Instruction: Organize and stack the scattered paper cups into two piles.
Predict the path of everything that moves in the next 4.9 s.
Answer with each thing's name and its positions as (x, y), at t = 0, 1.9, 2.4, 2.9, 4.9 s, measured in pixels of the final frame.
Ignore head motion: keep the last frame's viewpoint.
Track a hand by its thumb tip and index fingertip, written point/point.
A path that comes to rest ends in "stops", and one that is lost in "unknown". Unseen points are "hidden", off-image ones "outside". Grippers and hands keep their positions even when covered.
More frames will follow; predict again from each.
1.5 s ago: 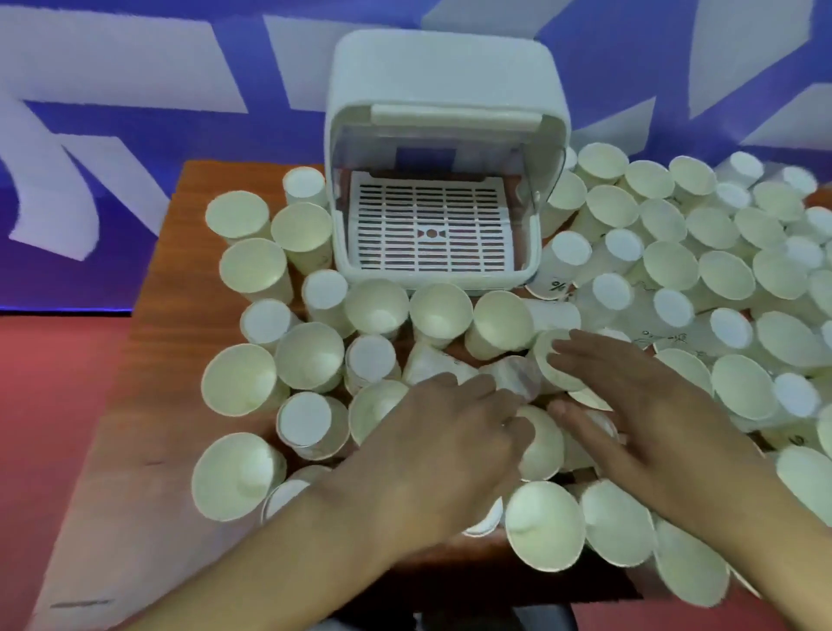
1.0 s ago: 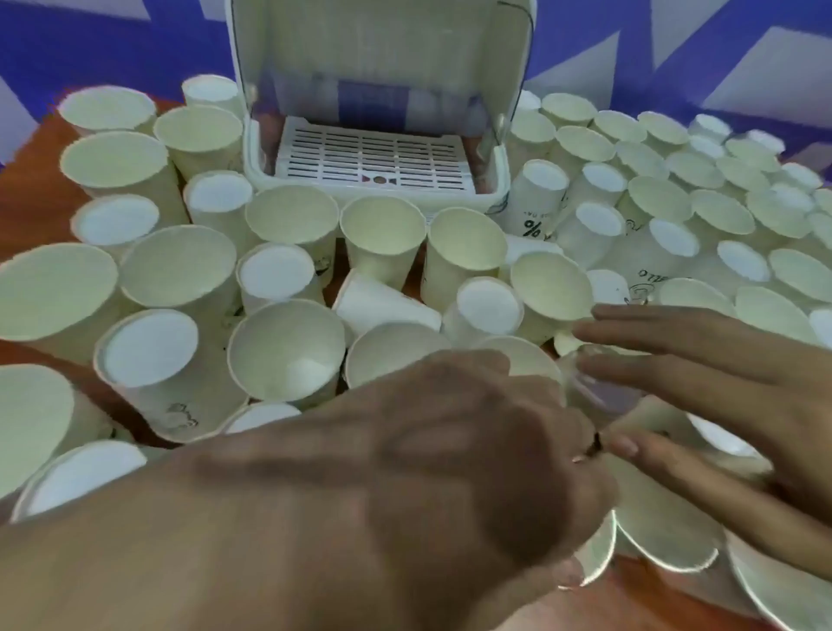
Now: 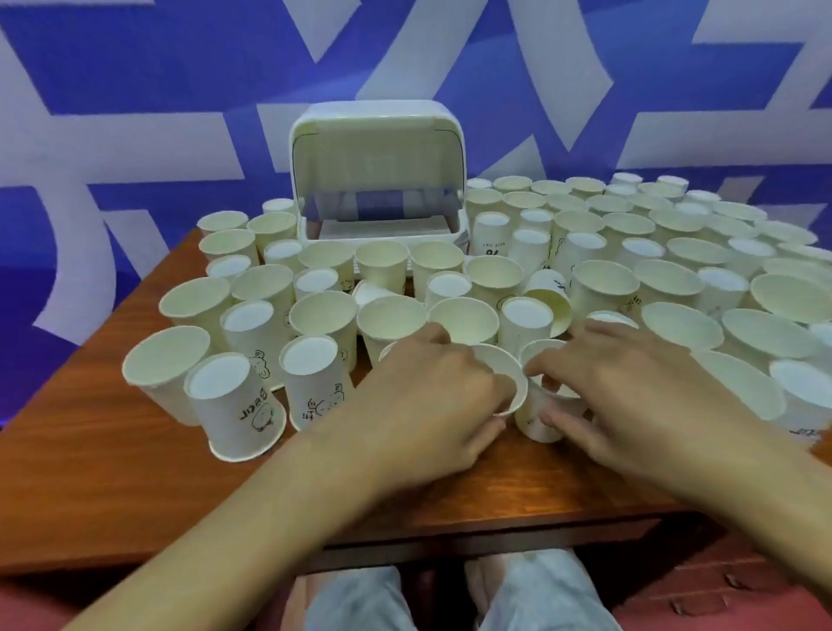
white paper cup: (491, 384) (601, 341) hidden hidden hidden
left hand: (510, 413)/(488, 412) (615, 377)/(576, 386) unknown
right hand: (545, 416)/(538, 394) (746, 433)/(738, 425) unknown

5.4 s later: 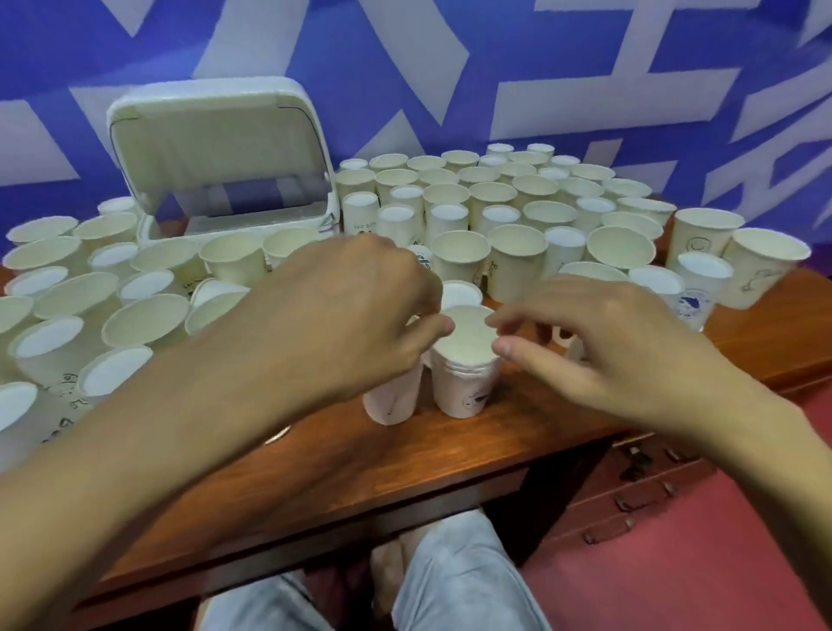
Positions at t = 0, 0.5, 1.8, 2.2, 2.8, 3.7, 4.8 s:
paper cup with blue whale logo: (459, 295) (463, 293) (466, 280) (477, 238) (416, 182) (372, 221) hidden
paper cup with Bear drawing: hidden (607, 363) (539, 364) (550, 337) (505, 231) (471, 227) (457, 323)
left hand: (462, 309)/(438, 309) (444, 297)/(461, 292) (464, 300)/(467, 242) (476, 276)/(457, 203) (435, 256)/(362, 174) (376, 219)/(326, 148) unknown
right hand: (499, 341)/(485, 327) (571, 345)/(575, 302) (524, 399)/(496, 292) (536, 324)/(555, 314) (497, 210)/(502, 209) (484, 250)/(483, 244) (469, 341)/(465, 348)

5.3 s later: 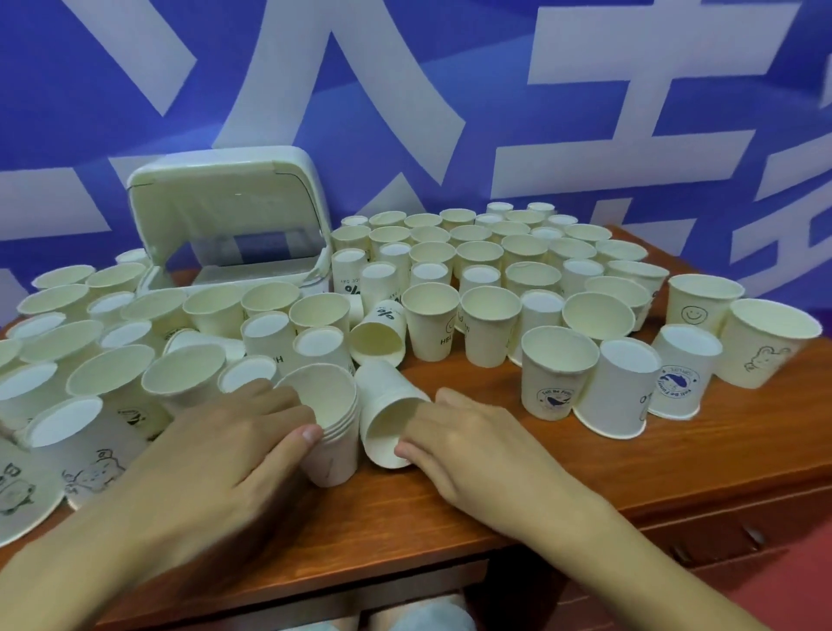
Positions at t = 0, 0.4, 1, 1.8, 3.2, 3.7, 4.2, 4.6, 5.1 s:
white paper cup with blue logo: (415, 430) (422, 406) (328, 407) stops
paper cup with Bear drawing: (397, 380) (406, 370) (422, 351) (422, 351) (422, 351) hidden hidden hidden hidden
paper cup with Bear drawing: (248, 377) (248, 377) (266, 415) (258, 433) (266, 261) (309, 367) (284, 384) (252, 384) (252, 384)
paper cup with cartoon drawing: (320, 347) (320, 347) (320, 347) (308, 346) (407, 257) (414, 337) (351, 347) (329, 344) (329, 344)

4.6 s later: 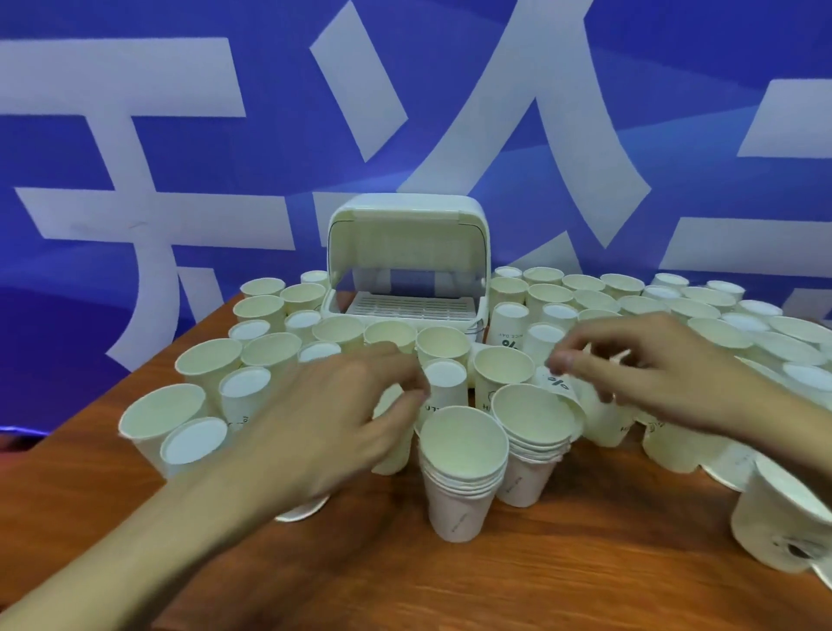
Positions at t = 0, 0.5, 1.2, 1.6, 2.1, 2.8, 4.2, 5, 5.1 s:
white paper cup with logo: (390, 436) (390, 428) (462, 377) (477, 430) (468, 446) (422, 424) hidden hidden hidden
paper cup with HELLO smiley: (502, 373) (484, 373) (537, 330) (548, 396) (521, 412) (505, 418) hidden hidden hidden
white paper cup with drawing: (390, 337) (390, 337) (390, 337) (390, 337) (390, 337) (390, 337) (424, 369) (416, 403) (411, 402)
white paper cup: (443, 346) (443, 346) (443, 346) (443, 346) (443, 346) (443, 346) (525, 347) (493, 404) (493, 404)
left hand: (431, 390)/(433, 386) (395, 419)/(370, 423) (454, 359)/(436, 372) (477, 428)/(446, 420) (478, 467)/(454, 470) (423, 352)/(426, 357) (431, 371)/(406, 361) (421, 368)/(418, 366) (375, 334)/(375, 336)
right hand: (558, 357)/(551, 372) (467, 384)/(491, 381) (565, 319)/(552, 313) (581, 404)/(570, 400) (528, 435)/(520, 437) (505, 329)/(503, 347) (571, 362)/(560, 363) (502, 390)/(501, 395) (483, 351)/(478, 359)

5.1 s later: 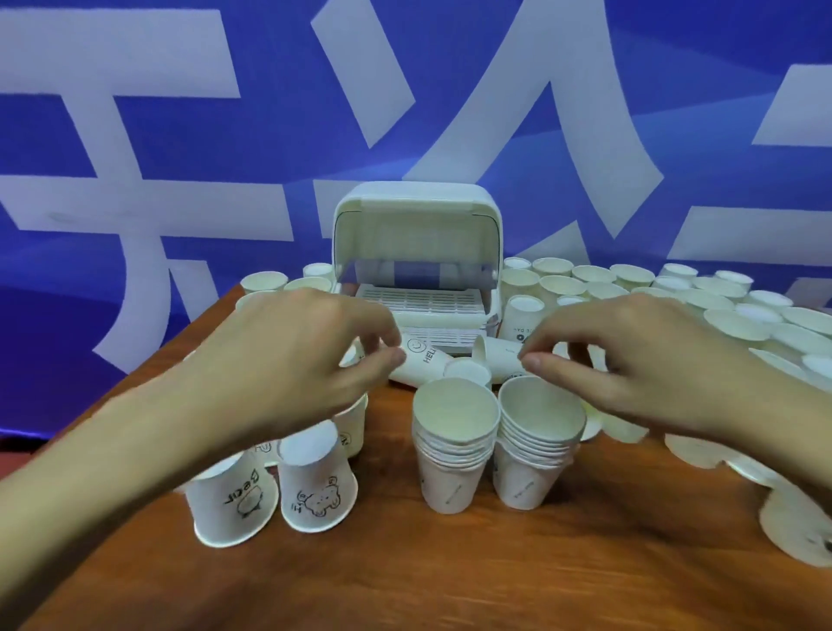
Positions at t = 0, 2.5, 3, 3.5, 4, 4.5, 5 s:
paper cup with HELLO smiley: (419, 362) (469, 408) (456, 407) stops
paper cup with HELLO smiley: (467, 372) (467, 372) (473, 372) (458, 372) (426, 369) (431, 371) (460, 305)
paper cup with blue whale logo: (501, 358) (501, 358) (504, 354) (493, 352) (481, 350) (489, 346) (559, 300)
left hand: (417, 340)/(410, 340) (505, 401)/(465, 415) (496, 352)/(471, 338) (492, 367)/(462, 363) (463, 359)/(434, 343) (452, 362)/(434, 356) (473, 292)/(451, 291)
right hand: (532, 357)/(518, 362) (557, 412)/(538, 421) (505, 336)/(472, 340) (490, 367)/(480, 363) (486, 348)/(481, 347) (500, 344)/(501, 342) (604, 315)/(593, 307)

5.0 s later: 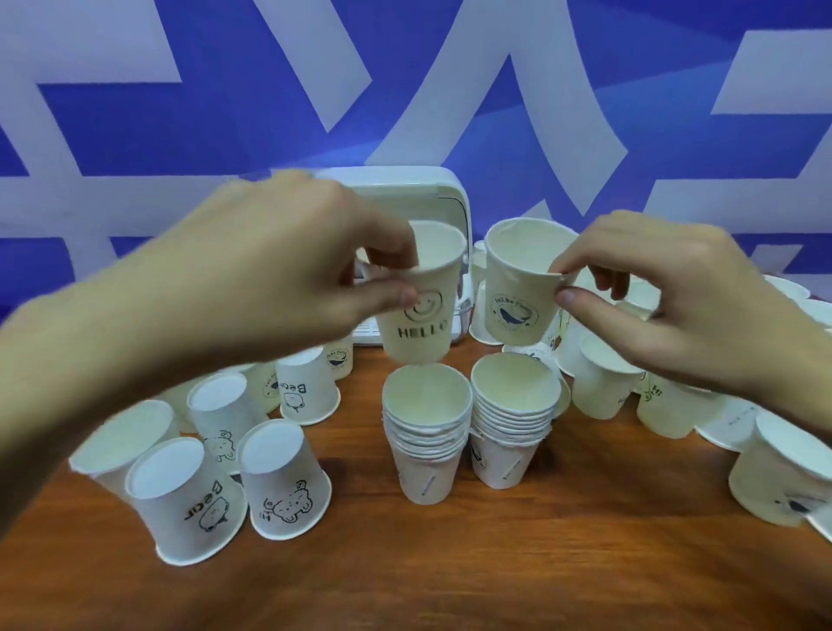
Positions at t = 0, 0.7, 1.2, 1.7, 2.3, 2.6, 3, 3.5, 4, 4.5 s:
paper cup with HELLO smiley: (419, 293) (426, 345) (432, 378) (426, 385) (426, 385) (426, 385) (426, 385) (426, 385) hidden hidden
paper cup with blue whale logo: (524, 281) (510, 379) (506, 377) (507, 373) (507, 373) (507, 373) (507, 373) (507, 373) hidden hidden
paper cup with HELLO smiley: (605, 377) hidden hidden hidden (706, 405) (608, 386) (646, 334) (443, 272) (436, 359) (433, 373)
paper cup with blue whale logo: (781, 471) (781, 471) (781, 471) (781, 471) outside outside outside (553, 288) (513, 358) (505, 377)
left hand: (427, 278)/(406, 278) (434, 370)/(402, 364) (455, 389)/(410, 415) (584, 381)/(523, 386) (757, 401)/(748, 362) (632, 373)/(627, 360) (637, 325)/(659, 329) (434, 269)/(423, 265) (426, 365)/(414, 358) (452, 383)/(417, 395)
right hand: (568, 294)/(558, 287) (534, 410)/(524, 411) (512, 401)/(501, 399) (575, 370)/(557, 358) (824, 451)/(818, 422) (814, 481)/(823, 481) (830, 370)/(824, 371) (578, 276)/(571, 279) (547, 365)/(527, 362) (509, 380)/(509, 391)

